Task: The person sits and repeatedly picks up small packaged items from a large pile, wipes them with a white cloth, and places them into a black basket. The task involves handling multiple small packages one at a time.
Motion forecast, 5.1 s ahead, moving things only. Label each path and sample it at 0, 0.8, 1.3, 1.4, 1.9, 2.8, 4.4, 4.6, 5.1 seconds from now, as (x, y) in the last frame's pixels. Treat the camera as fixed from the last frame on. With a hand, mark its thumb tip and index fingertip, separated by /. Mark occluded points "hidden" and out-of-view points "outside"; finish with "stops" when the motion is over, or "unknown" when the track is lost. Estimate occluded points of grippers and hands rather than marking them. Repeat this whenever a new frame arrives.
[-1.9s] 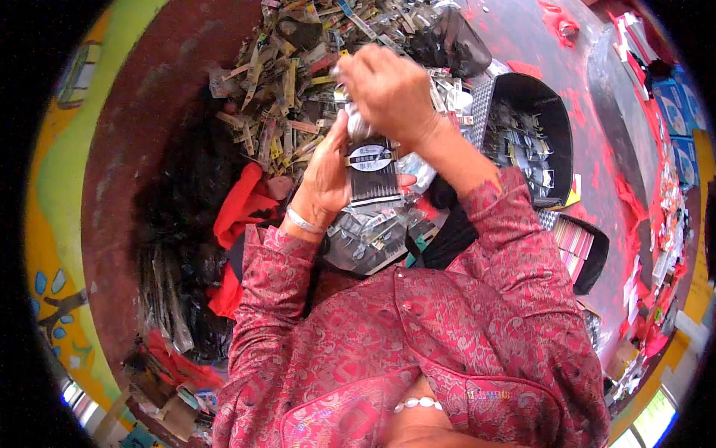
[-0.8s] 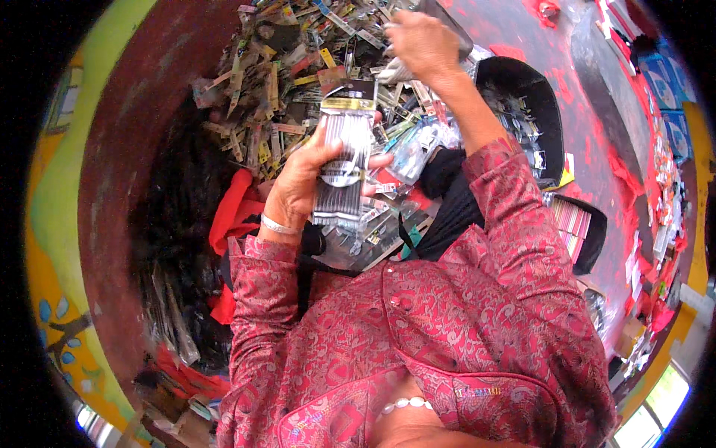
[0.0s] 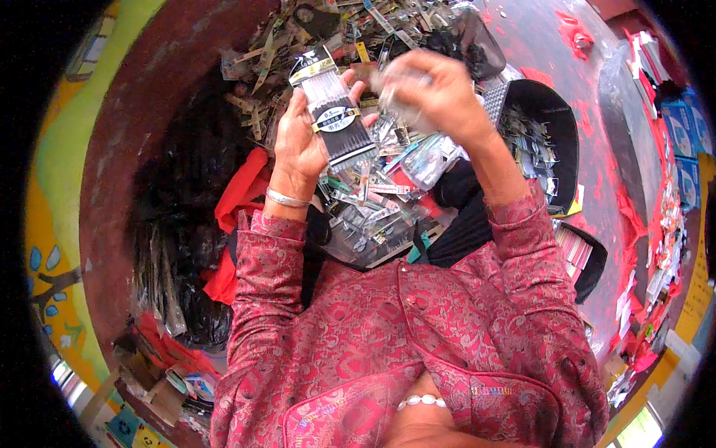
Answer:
white cloth: (401, 95) (337, 118) (341, 143) (348, 112) (439, 49) (371, 121) (569, 177) (558, 186) (527, 185)
clear pack of black pen refills: (330, 110) (361, 124) (349, 111) (357, 130) (368, 139) (356, 131) (563, 147) (544, 159) (529, 156)
left hand: (300, 86)/(340, 70) (311, 94)/(355, 91) (332, 94)/(367, 89) (328, 102)/(360, 94) (355, 112)/(388, 99) (331, 97)/(366, 90) (360, 107)/(372, 105) (357, 112)/(367, 111) (354, 119)/(363, 121)
right hand: (391, 91)/(383, 85) (349, 119)/(346, 101) (354, 137)/(348, 121) (363, 116)/(357, 101) (436, 43)/(433, 34) (363, 109)/(368, 97) (576, 157)/(571, 155) (563, 170)/(561, 171) (538, 175)/(538, 173)

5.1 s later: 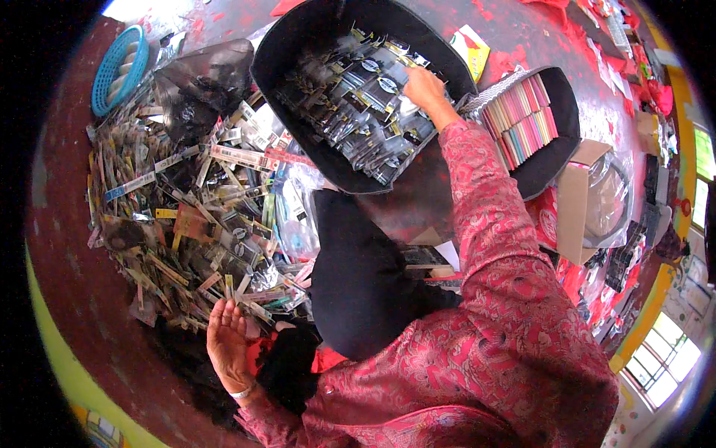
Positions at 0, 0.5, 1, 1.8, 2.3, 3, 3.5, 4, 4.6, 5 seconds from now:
white cloth: (409, 105) (397, 117) (333, 58) hidden hidden (211, 280) (188, 352) (164, 347) (178, 368) (138, 370)
clear pack of black pen refills: (378, 76) (370, 82) (357, 106) hidden hidden hidden hidden hidden hidden hidden
clear pack of black pen refills: (238, 241) (238, 241) (238, 241) (238, 241) (252, 225) (165, 306) (196, 382) (222, 403) (217, 400) (210, 415)
left hand: (213, 319)/(220, 299) (213, 327)/(221, 306) (197, 354)/(200, 331) (189, 389)/(187, 375) (191, 395)/(188, 380) (178, 381)/(169, 352) (188, 382)/(171, 356) (197, 406)/(182, 362) (225, 409)/(180, 367) (215, 423)/(174, 382)
right hand: (408, 82)/(407, 79) (392, 97)/(384, 75) (310, 43)/(314, 41) (242, 220)/(231, 221) (262, 208)/(258, 204) (190, 294)/(196, 286) (147, 354)/(159, 340) (158, 350)/(148, 338) (166, 370)/(158, 358) (119, 373)/(117, 359)

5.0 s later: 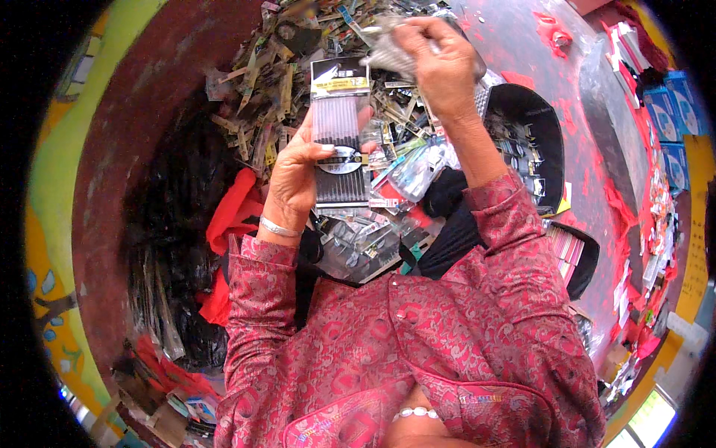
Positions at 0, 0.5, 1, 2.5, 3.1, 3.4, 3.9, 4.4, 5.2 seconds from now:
white cloth: (392, 50) (325, 120) (371, 165) (349, 162) (372, 99) (354, 114) (315, 153) (349, 113) (316, 140)
clear pack of black pen refills: (340, 137) (342, 137) (297, 122) (320, 136) (304, 121) (321, 119) (295, 121) (337, 143) (330, 147)
left hand: (335, 144)/(344, 93) (305, 106)/(333, 94) (261, 107)/(291, 86) (291, 103)/(334, 96) (275, 106)/(307, 82) (298, 101)/(329, 95) (279, 102)/(309, 81) (297, 100)/(341, 87) (290, 109)/(328, 100)
right hand: (401, 29)/(397, 29) (326, 100)/(330, 91) (372, 153)/(371, 145) (349, 144)/(336, 142) (386, 73)/(363, 74) (333, 141)/(329, 129) (330, 167)/(312, 139) (371, 76)/(346, 80) (335, 158)/(325, 112)

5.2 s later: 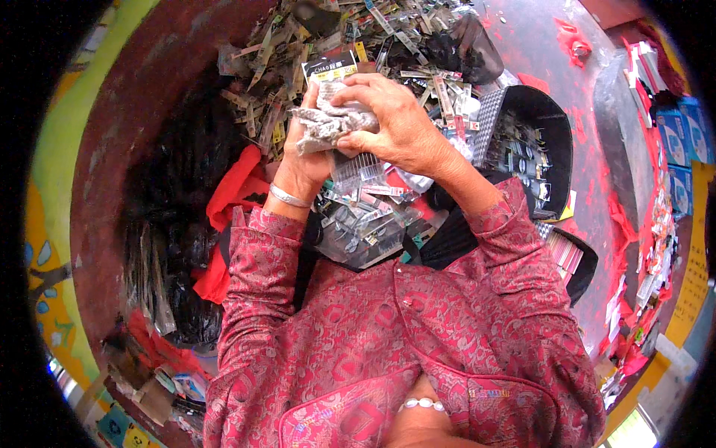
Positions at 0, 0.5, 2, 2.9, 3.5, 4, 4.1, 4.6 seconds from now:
white cloth: (330, 121) (383, 65) (388, 67) (385, 160) (403, 133) (395, 91) (391, 98) (404, 117)
clear pack of black pen refills: (345, 129) (357, 133) (355, 136) (317, 115) (323, 83) (312, 90) (312, 88) (304, 87)
left hand: (305, 88)/(345, 82) (325, 94)/(373, 87) (335, 88)/(377, 84) (270, 85)/(317, 56) (309, 83)/(365, 73) (314, 87)/(349, 74) (314, 86)/(347, 73) (303, 84)/(336, 65)
right hand: (347, 140)/(342, 94) (385, 80)/(379, 49) (393, 81)/(388, 66) (365, 129)/(356, 137) (379, 113)/(368, 114) (378, 105)/(374, 64) (375, 114)/(363, 75) (395, 127)/(381, 114)

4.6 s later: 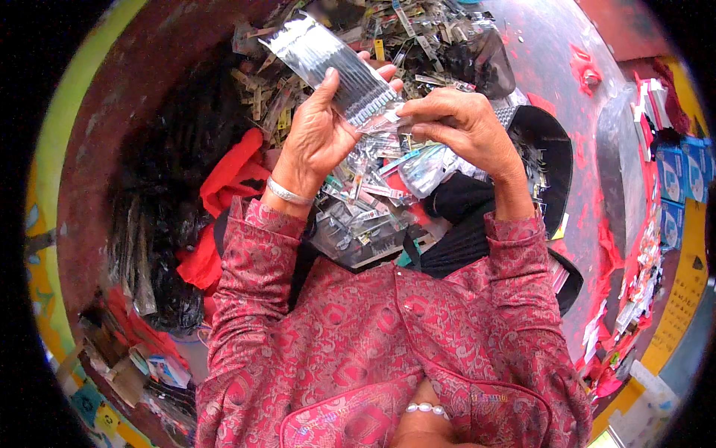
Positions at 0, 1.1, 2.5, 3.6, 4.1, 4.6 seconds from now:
white cloth: (431, 121) (360, 99) (487, 74) (401, 132) (447, 87) (518, 62)
clear pack of black pen refills: (333, 74) (329, 68) (343, 84) (379, 48) (392, 68) (409, 77)
left hand: (333, 70)/(368, 57) (345, 79)/(366, 65) (347, 82)/(373, 68) (385, 101)/(394, 83) (377, 95)/(393, 86) (380, 112)/(393, 88)
right hand: (420, 130)/(408, 114) (363, 123)/(366, 103) (501, 71)/(489, 51) (399, 91)/(389, 100) (463, 66)/(457, 74) (524, 51)/(529, 54)

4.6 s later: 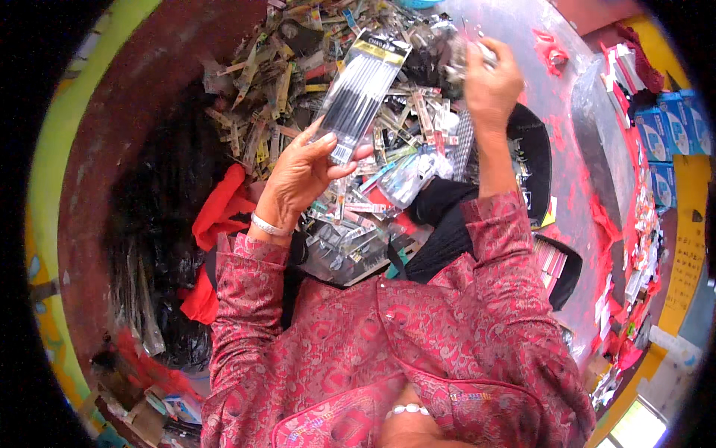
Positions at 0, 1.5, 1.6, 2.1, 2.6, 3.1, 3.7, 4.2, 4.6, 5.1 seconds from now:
white cloth: (465, 58) (369, 132) (370, 132) (346, 145) (344, 107) (358, 118) (334, 132) (390, 135) (379, 138) (454, 126)
clear pack of black pen refills: (359, 96) (325, 99) (325, 97) (310, 102) (312, 107) (284, 99) (357, 68) (379, 83) (353, 65) (434, 30)
left hand: (336, 135)/(348, 109) (274, 111)/(280, 89) (272, 111)/(279, 91) (258, 107)/(271, 85) (287, 104)/(301, 86) (249, 94)/(257, 77) (355, 107)/(325, 89) (306, 83)/(341, 84) (301, 98)/(309, 96) (370, 105)/(366, 79)
right hand: (468, 46)/(475, 48) (373, 96)/(359, 98) (373, 96)/(359, 97) (352, 108)/(345, 119) (346, 99)/(349, 90) (368, 70)/(365, 84) (361, 73)/(355, 80) (395, 80)/(394, 88) (377, 98)/(358, 64) (474, 75)/(458, 79)

